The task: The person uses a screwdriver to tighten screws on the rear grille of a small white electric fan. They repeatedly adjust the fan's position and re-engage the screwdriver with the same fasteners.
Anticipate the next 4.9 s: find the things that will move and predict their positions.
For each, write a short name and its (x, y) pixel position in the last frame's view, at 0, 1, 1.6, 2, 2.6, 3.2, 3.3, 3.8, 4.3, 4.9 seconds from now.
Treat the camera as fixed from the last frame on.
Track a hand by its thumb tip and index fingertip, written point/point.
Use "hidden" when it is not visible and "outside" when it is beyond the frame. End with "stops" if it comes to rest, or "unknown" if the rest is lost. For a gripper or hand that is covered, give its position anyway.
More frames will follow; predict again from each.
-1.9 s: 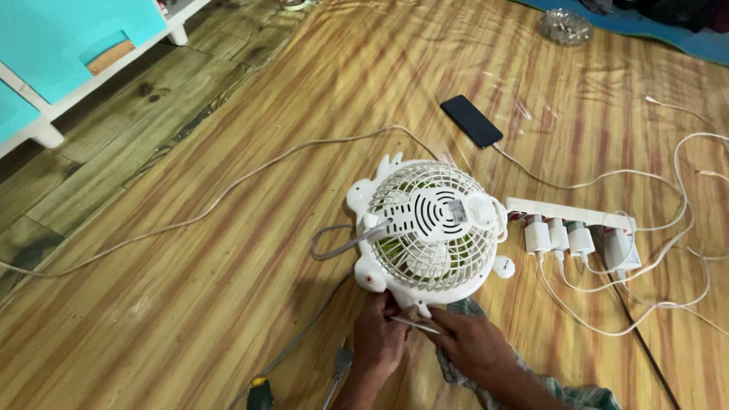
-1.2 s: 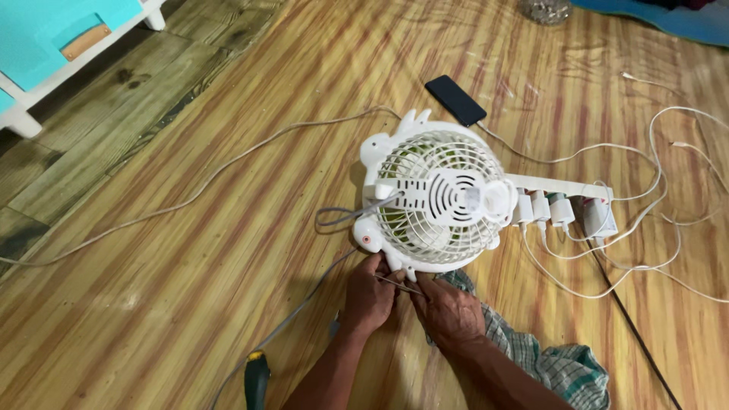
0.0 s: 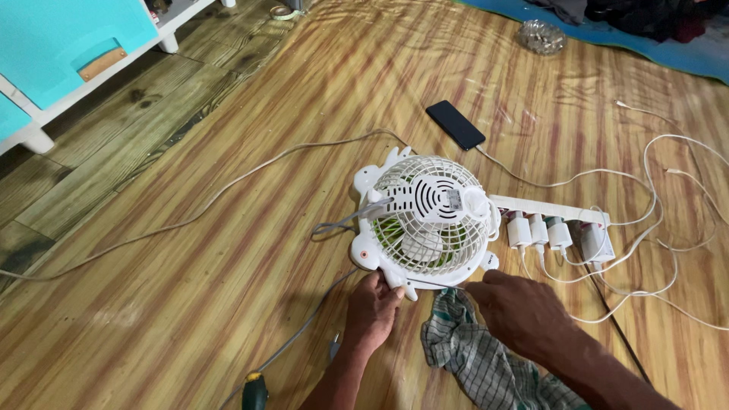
thin metal screwdriver: (447, 286) (447, 281) (426, 283) (427, 294) (426, 299) (428, 299) (423, 300) stops
left hand: (403, 289)/(401, 281) (399, 273)/(402, 277) (396, 276)/(400, 280) stops
right hand: (481, 299)/(467, 289) (483, 294)/(466, 283) (464, 302)/(453, 289) (461, 331)/(461, 309) (466, 339)/(465, 319) (445, 319)/(450, 312) (454, 339)/(443, 312) (439, 313)/(440, 303) (441, 315)/(446, 313) (446, 349)/(445, 325)

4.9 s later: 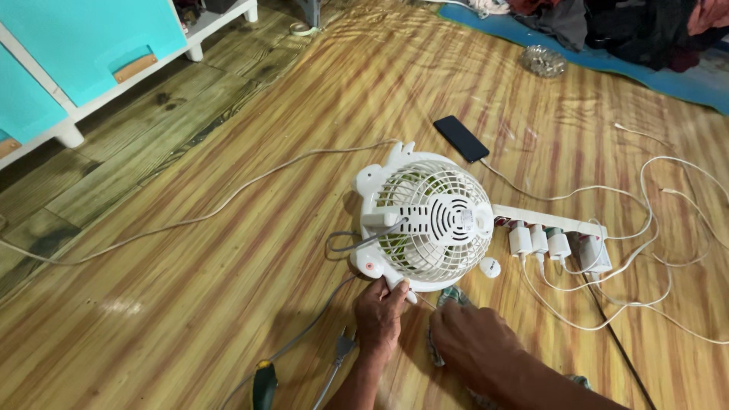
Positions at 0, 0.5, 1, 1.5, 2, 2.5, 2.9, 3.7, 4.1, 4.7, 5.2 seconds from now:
small white electric fan: (424, 221) (421, 221) (424, 222) (426, 225) (428, 226) (428, 224) (433, 225) (427, 226) (432, 224) (427, 229) (425, 238)
left hand: (404, 284)/(407, 283) (403, 282)/(406, 279) (403, 284)/(406, 280) (403, 285)/(406, 284) (404, 288)/(405, 287) (403, 287)/(404, 285) (404, 288)/(405, 283) (398, 290)/(398, 283) (404, 290)/(402, 289) (403, 289)/(402, 288) (404, 292)/(403, 297)
right hand: (451, 350)/(450, 328) (453, 343)/(456, 332) (448, 335)/(451, 328) (452, 338)/(457, 327) (445, 345)/(447, 326) (448, 348)/(449, 326) (449, 326)/(439, 313) (450, 344)/(446, 323) (450, 344)/(446, 323) (449, 326)/(448, 316) (458, 323)/(458, 318)

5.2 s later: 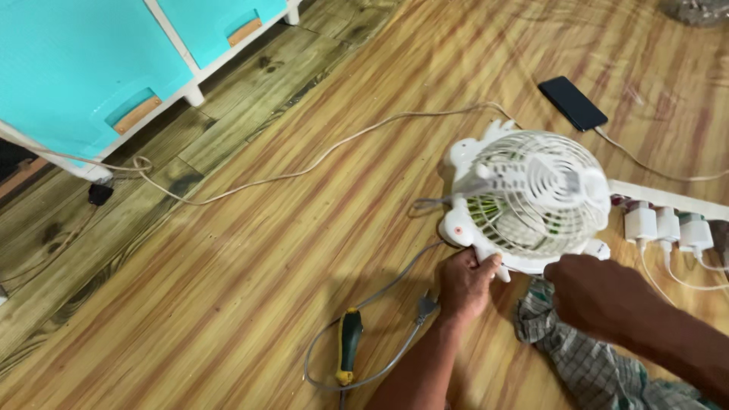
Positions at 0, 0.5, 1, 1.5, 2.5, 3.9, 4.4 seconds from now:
small white electric fan: (527, 200) (526, 208) (529, 211) (526, 208) (526, 203) (539, 209) (540, 207)
thin metal screwdriver: (532, 269) (575, 273) (597, 279) (589, 282) (556, 258) (525, 260) (515, 262)
left hand: (497, 256)/(494, 261) (490, 260)/(491, 265) (477, 249)/(470, 257) (495, 268)/(490, 279) (508, 258)/(491, 250) (496, 258)/(489, 241) (496, 257)/(489, 238)
right hand: (561, 294)/(561, 290) (613, 287)/(614, 284) (636, 282)/(646, 289) (625, 290)/(631, 294) (598, 260)/(579, 262) (558, 269)/(528, 245) (556, 272)/(537, 251)

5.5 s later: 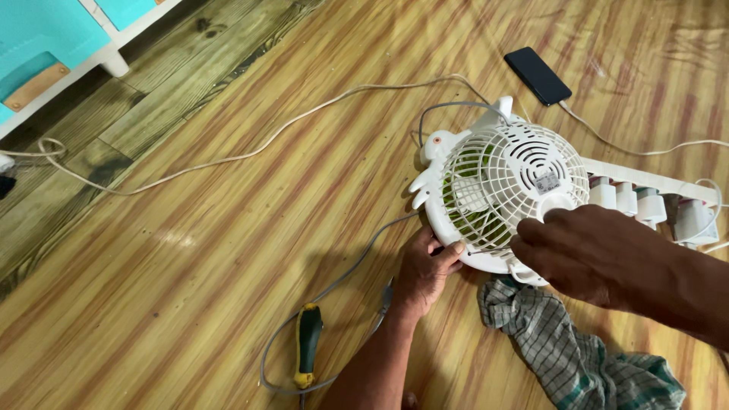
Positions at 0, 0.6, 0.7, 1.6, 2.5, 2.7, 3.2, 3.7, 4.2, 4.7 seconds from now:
thin metal screwdriver: (498, 251) (495, 251) (497, 253) (490, 253) (486, 249) (488, 253) (492, 254) (489, 250) (498, 244) (498, 222)
left hand: (461, 243)/(457, 225) (462, 243)/(457, 226) (460, 243)/(456, 224) (461, 242)/(457, 228) (459, 244)/(457, 229) (463, 244)/(460, 231) (461, 243)/(460, 230) (461, 243)/(461, 233) (462, 242)/(460, 232) (447, 227)/(449, 210)
right hand: (545, 273)/(521, 245) (537, 268)/(537, 257) (528, 253)/(543, 259) (524, 262)/(516, 255) (539, 272)/(550, 253) (537, 266)/(508, 234) (545, 270)/(543, 252) (530, 262)/(518, 251) (540, 254)/(520, 241) (536, 225)/(519, 217)

